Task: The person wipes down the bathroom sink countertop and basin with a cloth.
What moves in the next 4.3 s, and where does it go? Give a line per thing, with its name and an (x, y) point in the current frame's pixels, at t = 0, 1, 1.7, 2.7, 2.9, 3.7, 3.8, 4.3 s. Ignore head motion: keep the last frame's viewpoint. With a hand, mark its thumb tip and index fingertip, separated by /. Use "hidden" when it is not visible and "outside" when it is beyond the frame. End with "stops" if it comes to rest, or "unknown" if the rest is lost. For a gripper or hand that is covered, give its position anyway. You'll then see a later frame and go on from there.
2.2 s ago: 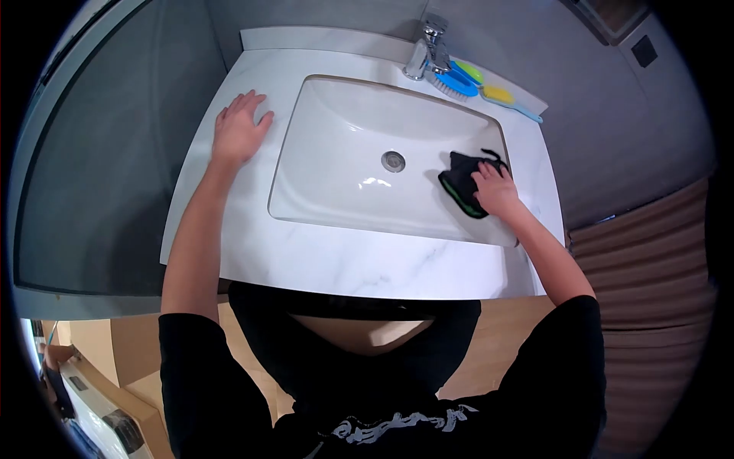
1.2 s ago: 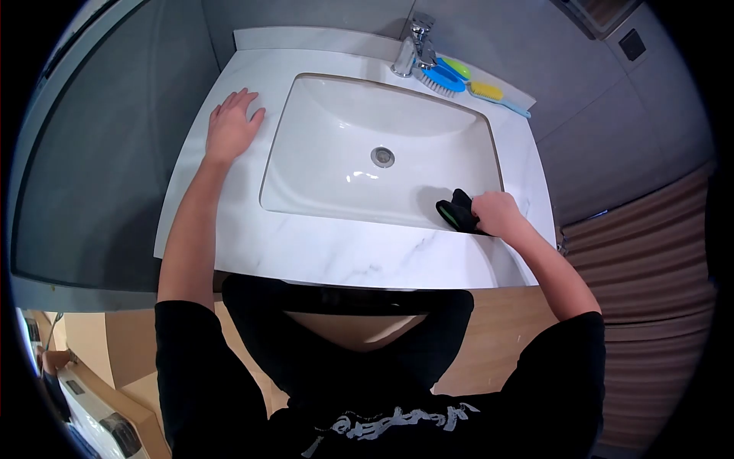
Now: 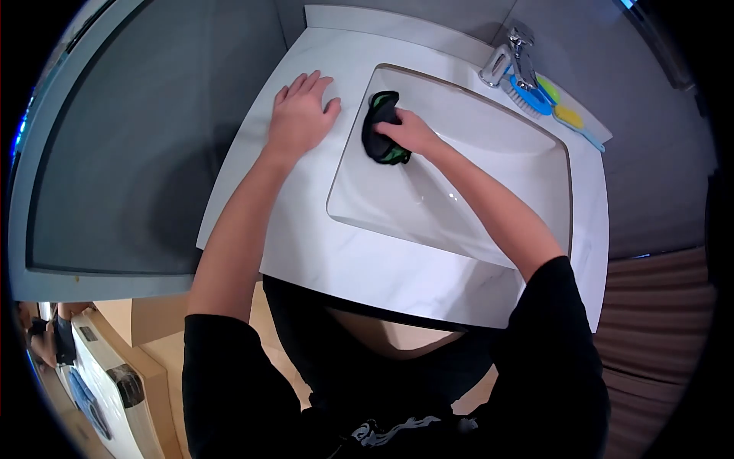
black and green cleaning cloth: (383, 129) (417, 136) (401, 198) (437, 205) (465, 162) (536, 221) (543, 232) (550, 279)
right hand: (373, 127)/(383, 124) (412, 134)/(425, 140) (385, 200)/(401, 196) (424, 198)/(442, 205) (457, 154)/(473, 161) (544, 223)/(534, 223) (551, 237)/(543, 226) (587, 295)/(563, 258)

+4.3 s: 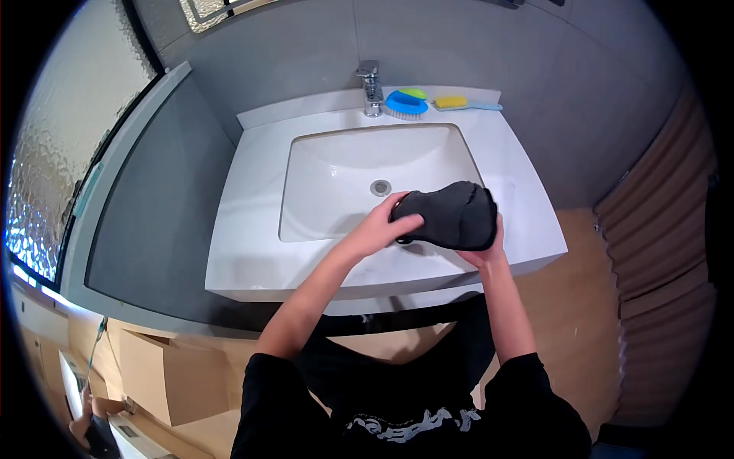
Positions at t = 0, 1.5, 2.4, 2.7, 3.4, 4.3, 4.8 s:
black and green cleaning cloth: (447, 216) (497, 243) (504, 242) (499, 187) (485, 137) (518, 241) (502, 178)
left hand: (418, 221)/(413, 193) (473, 273)/(468, 229) (465, 261)/(450, 226) stops
right hand: (490, 210)/(452, 196) (500, 238)/(521, 218) (494, 235)/(516, 209) (483, 173)/(504, 156) (467, 125)/(494, 117) (504, 238)/(531, 210) (485, 167)/(510, 149)

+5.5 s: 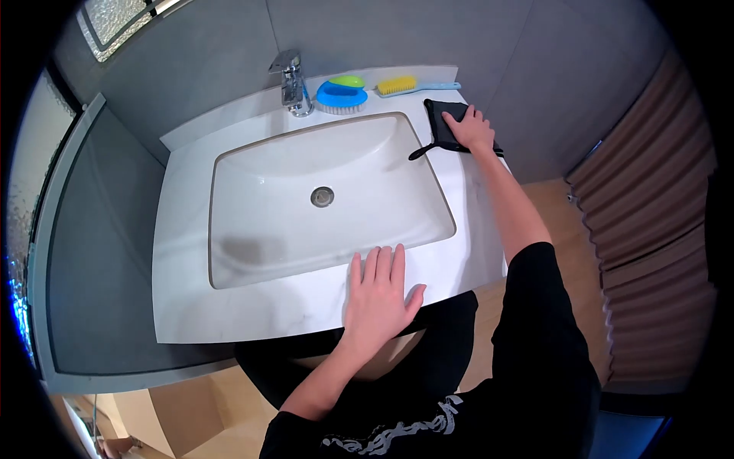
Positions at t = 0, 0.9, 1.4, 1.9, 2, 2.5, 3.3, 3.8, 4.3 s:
black and green cleaning cloth: (456, 126) (484, 258) (464, 199) (428, 127) (424, 122) (421, 114) (466, 140) (482, 254) (470, 206)
right hand: (444, 115)/(473, 106) (471, 259)/(501, 225) (442, 187)/(469, 159) (404, 107)/(439, 100) (395, 101)/(433, 94) (387, 97)/(429, 89) (459, 118)/(471, 120) (458, 242)/(485, 208) (442, 193)/(474, 164)

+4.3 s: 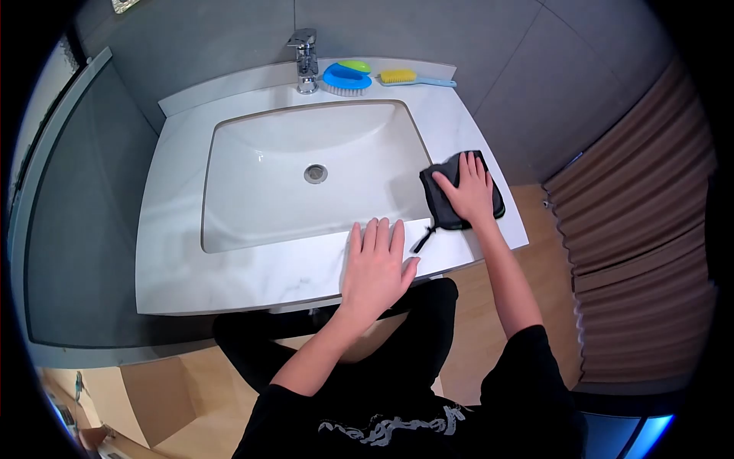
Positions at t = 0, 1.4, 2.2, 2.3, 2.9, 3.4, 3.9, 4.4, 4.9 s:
black and green cleaning cloth: (460, 190) (442, 120) (458, 175) (460, 178) (459, 174) (448, 137) (444, 113) (449, 126) (458, 167)
left hand: (411, 258)/(396, 224) (411, 257)/(399, 224) (418, 244)/(399, 228) stops
right hand: (436, 176)/(466, 153) (423, 103)/(453, 98) (441, 161)/(458, 145) (442, 165)/(460, 148) (439, 159)/(460, 142) (427, 122)/(462, 111) (425, 100)/(455, 92) (430, 112)/(460, 104) (439, 155)/(468, 137)

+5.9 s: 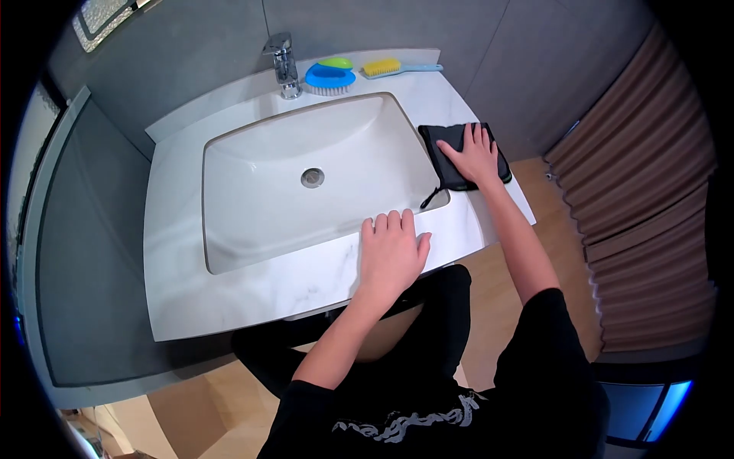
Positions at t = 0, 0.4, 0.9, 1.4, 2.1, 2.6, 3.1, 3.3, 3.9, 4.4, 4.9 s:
black and green cleaning cloth: (463, 156) (453, 132) (459, 149) (473, 228) (462, 148) (478, 226) (497, 204) (494, 212) (394, 255) (359, 269) (348, 271)
left hand: (423, 236)/(404, 217) (423, 236)/(404, 219) (422, 237)/(405, 219) (423, 235)/(405, 223) (422, 236)/(405, 218) (423, 237)/(405, 217) (418, 238)/(404, 210) (368, 254)/(349, 224) (317, 254)/(304, 238) (317, 261)/(302, 246) (318, 265)/(312, 255)
right hand: (438, 145)/(471, 123) (423, 123)/(460, 103) (432, 140)/(465, 118) (450, 224)/(484, 188) (436, 139)/(467, 119) (456, 223)/(487, 186) (479, 191)/(506, 167) (475, 199)/(505, 175) (363, 266)/(394, 215) (338, 283)/(343, 238) (353, 240)/(353, 214)

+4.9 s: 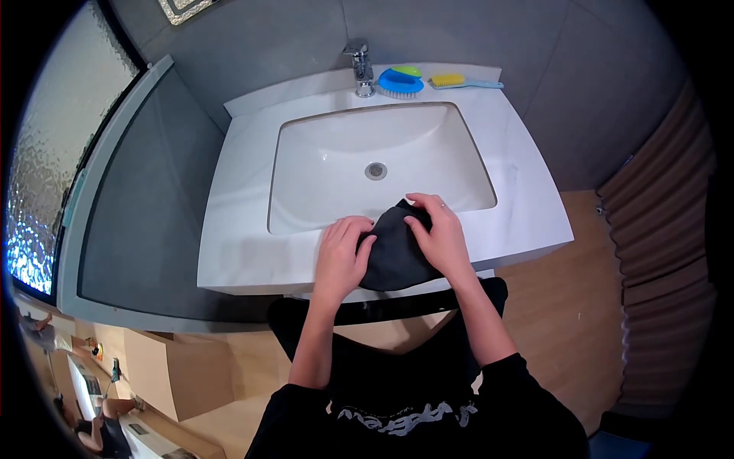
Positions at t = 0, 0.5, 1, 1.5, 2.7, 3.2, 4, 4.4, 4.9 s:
black and green cleaning cloth: (398, 248) (397, 247) (383, 250) (370, 253) (273, 259) (247, 263) (243, 267) (244, 266) (233, 206)
right hand: (407, 221)/(410, 200) (413, 220)/(414, 202) (473, 198)/(471, 180) (462, 202)/(463, 195) stops

